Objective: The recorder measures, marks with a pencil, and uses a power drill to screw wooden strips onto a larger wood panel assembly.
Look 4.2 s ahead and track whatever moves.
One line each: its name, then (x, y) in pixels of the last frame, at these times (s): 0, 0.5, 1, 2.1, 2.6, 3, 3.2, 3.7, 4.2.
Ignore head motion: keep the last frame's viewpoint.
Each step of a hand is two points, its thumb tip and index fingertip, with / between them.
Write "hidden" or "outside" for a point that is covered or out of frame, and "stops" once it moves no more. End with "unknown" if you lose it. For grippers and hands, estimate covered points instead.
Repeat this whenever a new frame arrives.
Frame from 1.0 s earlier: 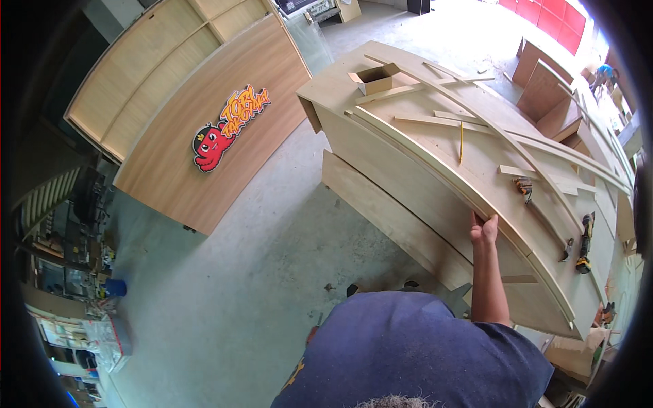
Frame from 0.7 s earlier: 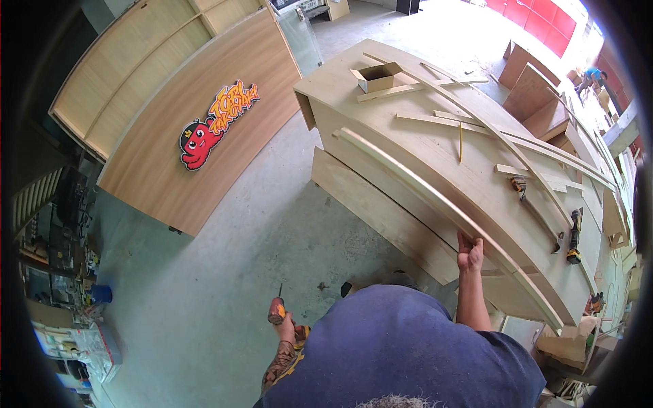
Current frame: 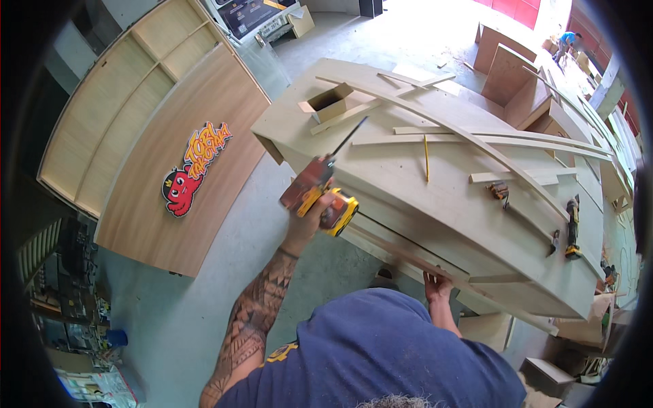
long thin wooden strip: (426, 266) (420, 268) (412, 267) (391, 250) (401, 266) (401, 264) (398, 267) (397, 269) (391, 265)
red and yellow cordless drill: (316, 191) (387, 138) (391, 142) stops
left hand: (329, 197)/(326, 184) (398, 145)/(394, 135) (338, 110)/(346, 105) (428, 89)/(426, 92) (431, 94)/(429, 95) (430, 92)/(428, 95) (432, 92)/(430, 95) (432, 93)/(430, 95) (430, 92)/(428, 100)
right hand: (443, 270)/(442, 267) (442, 273)/(439, 271) (429, 267)/(429, 266) (399, 248)/(396, 247) (406, 263)/(404, 260) (408, 262)/(410, 262) (406, 265)/(407, 265) (404, 266)/(404, 265) (401, 265)/(399, 262)

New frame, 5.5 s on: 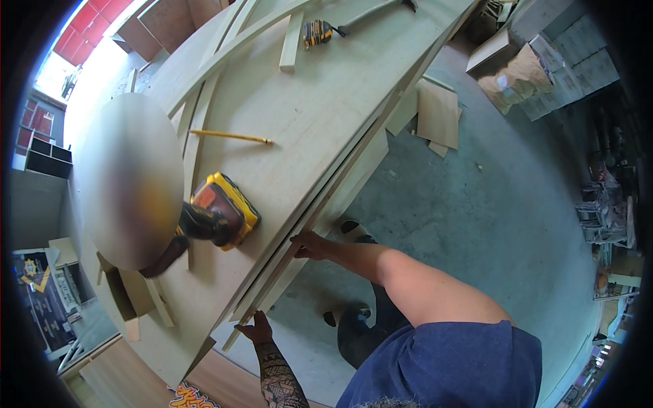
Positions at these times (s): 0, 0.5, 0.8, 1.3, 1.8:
long thin wooden strip: (309, 226) (306, 221) (301, 232) (277, 245) (272, 241)
left hand: (241, 322)/(230, 324) (255, 304)/(238, 306) (254, 308)/(249, 305) (232, 298)/(241, 287) (229, 295)/(240, 286)
right hand: (281, 262)/(278, 254) (294, 241)/(291, 232) (293, 243)/(289, 232) (295, 201)/(289, 201) (293, 196)/(287, 196)

